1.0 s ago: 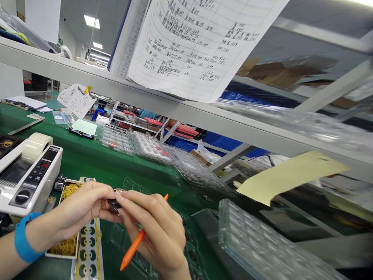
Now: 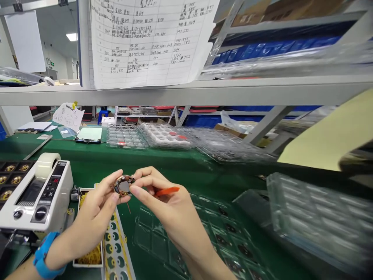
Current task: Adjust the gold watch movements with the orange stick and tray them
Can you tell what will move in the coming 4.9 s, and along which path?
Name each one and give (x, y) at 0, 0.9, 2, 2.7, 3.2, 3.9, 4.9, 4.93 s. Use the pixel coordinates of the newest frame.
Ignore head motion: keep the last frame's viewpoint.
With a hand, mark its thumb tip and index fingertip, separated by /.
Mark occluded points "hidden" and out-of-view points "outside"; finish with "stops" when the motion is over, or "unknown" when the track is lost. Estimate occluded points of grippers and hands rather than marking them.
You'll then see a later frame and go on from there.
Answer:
orange stick: (163, 191) (147, 197) (140, 188) (154, 220) (151, 220) (148, 218) (156, 231) (156, 231)
gold watch movement: (124, 185) (117, 187) (114, 187) (116, 197) (116, 199) (114, 196) (117, 202) (117, 202)
small dark square pad: (124, 187) (116, 187) (113, 186) hidden hidden hidden hidden hidden
left hand: (120, 190)/(124, 170) (125, 188)/(118, 182) (120, 184)/(115, 183) (124, 194)/(122, 192) (118, 197)/(123, 189) (117, 197)/(122, 189) (118, 203)/(124, 195) (118, 204)/(124, 195)
right hand: (130, 186)/(130, 194) (126, 185)/(125, 197) (122, 182)/(124, 191) (130, 196)/(122, 193) (127, 197)/(121, 197) (126, 191)/(121, 194) (129, 199)/(125, 201) (129, 199)/(125, 201)

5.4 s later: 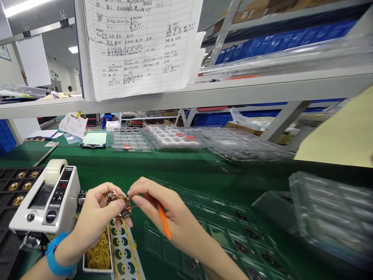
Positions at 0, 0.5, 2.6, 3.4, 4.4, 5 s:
orange stick: (163, 218) (155, 213) (174, 198) (159, 192) (167, 193) (150, 198)
gold watch movement: (119, 205) (120, 199) (144, 180) (131, 193) (136, 189) (133, 194)
left hand: (133, 201)/(124, 202) (133, 199)/(121, 202) (50, 239)/(50, 258) (129, 197)/(121, 214) (105, 183)/(104, 196) (132, 204)/(132, 180)
right hand: (135, 193)/(132, 201) (130, 195)/(136, 214) (147, 197)/(150, 194) (143, 191)/(143, 207) (146, 190)/(145, 202) (141, 198)/(143, 211)

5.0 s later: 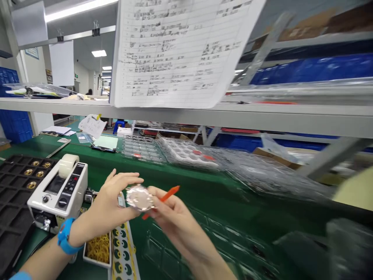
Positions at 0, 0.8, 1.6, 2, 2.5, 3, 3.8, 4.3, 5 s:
orange stick: (163, 200) (162, 174) (235, 197) (203, 223) (176, 215) (176, 211) (146, 218) (207, 218) (152, 217)
gold watch movement: (140, 198) (183, 190) stops
gold watch movement: hidden hidden (71, 152) (122, 174) (123, 179) (127, 180) (126, 180) (125, 187) (130, 191)
left hand: (141, 204)/(145, 182) (35, 172)/(34, 169) (64, 151)/(64, 149) (120, 170)/(125, 161) (119, 177)/(130, 166) (127, 180)/(131, 165) (128, 181)/(132, 169) (134, 187)/(134, 179) (130, 195)/(142, 182)
right hand: (154, 197)/(152, 211) (147, 164)/(147, 167) (212, 173)/(184, 189) (167, 203)/(151, 206) (148, 203)/(139, 205) (153, 198)/(144, 192) (140, 203)/(124, 194) (185, 200)/(161, 195) (140, 192)/(136, 191)

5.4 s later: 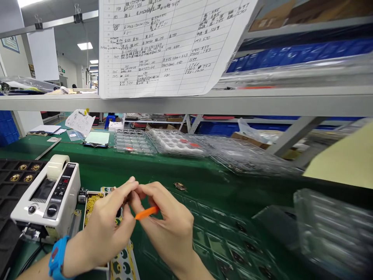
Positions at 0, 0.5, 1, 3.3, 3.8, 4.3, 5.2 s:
orange stick: (148, 212) (167, 203) (148, 220) (182, 206) (163, 208) (168, 208) (169, 191)
gold watch movement: (116, 184) (109, 174) (119, 178) hidden (121, 178) (123, 178) (136, 187)
small dark square pad: hidden hidden (120, 192) (168, 186) (137, 185) (138, 187) (135, 188)
left hand: (126, 205)/(141, 182) (107, 182)/(116, 162) (116, 186)/(128, 169) unknown
right hand: (135, 190)/(130, 194) (133, 194)/(137, 205) (125, 196)/(123, 203) (174, 190)/(166, 197) (136, 188)/(131, 194) (143, 185)/(137, 197) (142, 185)/(140, 194)

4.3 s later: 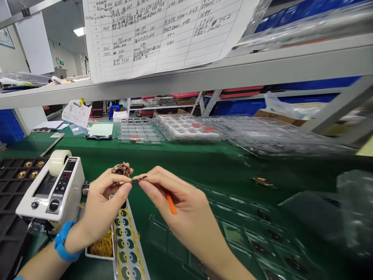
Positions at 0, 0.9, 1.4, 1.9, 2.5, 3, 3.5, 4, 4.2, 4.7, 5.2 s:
orange stick: (171, 202) (173, 183) (165, 186) (155, 183) (157, 210) (165, 223) (163, 226) (160, 223) (159, 223) (163, 228) (192, 222)
gold watch movement: (121, 172) (135, 180) (133, 181) (128, 182) (124, 181) (130, 194) (128, 195) stops
small dark square pad: (137, 180) (134, 181) (132, 182) (125, 179) hidden hidden hidden hidden hidden hidden hidden
left hand: (129, 183)/(136, 182) (135, 186)/(137, 163) (135, 189)/(137, 170) (135, 180)/(130, 174) (124, 182)/(126, 185) (137, 193)/(136, 187) (130, 195)/(138, 187) (131, 194)/(138, 186) (130, 192)/(138, 185) (132, 196)/(140, 190) (134, 189)/(126, 189)
right hand: (142, 179)/(136, 191) (142, 177)/(140, 188) (138, 179)/(138, 187) (132, 179)/(133, 179) (135, 187)/(139, 189) (142, 188)/(135, 189) (140, 192)/(135, 194) (140, 189)/(134, 191) (139, 189)/(133, 192) (141, 192)/(135, 194) (153, 186)/(149, 189)

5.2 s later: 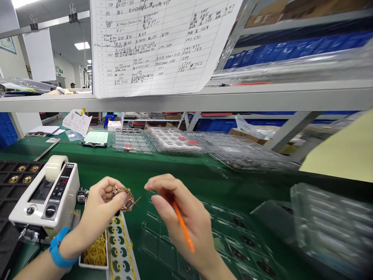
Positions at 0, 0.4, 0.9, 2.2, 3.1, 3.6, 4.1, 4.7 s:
orange stick: (181, 222) (160, 232) (159, 210) (186, 209) (162, 194) (160, 196) (170, 196) (137, 210)
gold watch movement: (123, 199) (119, 199) (121, 195) (144, 182) (133, 202) (131, 203) (137, 200) (112, 225)
piece of clear tape: hidden hidden hidden hidden (131, 202) (131, 205) (136, 200) (111, 225)
left hand: (131, 193)/(124, 194) (138, 203)/(128, 200) (133, 193)/(129, 195) (44, 238)/(43, 250) (129, 198)/(128, 217) (128, 200)/(123, 219) (109, 184)/(114, 187) (137, 250)/(134, 209)
right hand: (148, 191)/(145, 194) (133, 198)/(136, 214) (132, 190)/(142, 213) (150, 197)/(150, 190) (147, 198)/(147, 214) (145, 198)/(143, 216) (153, 197)/(149, 213) (122, 220)/(107, 215)

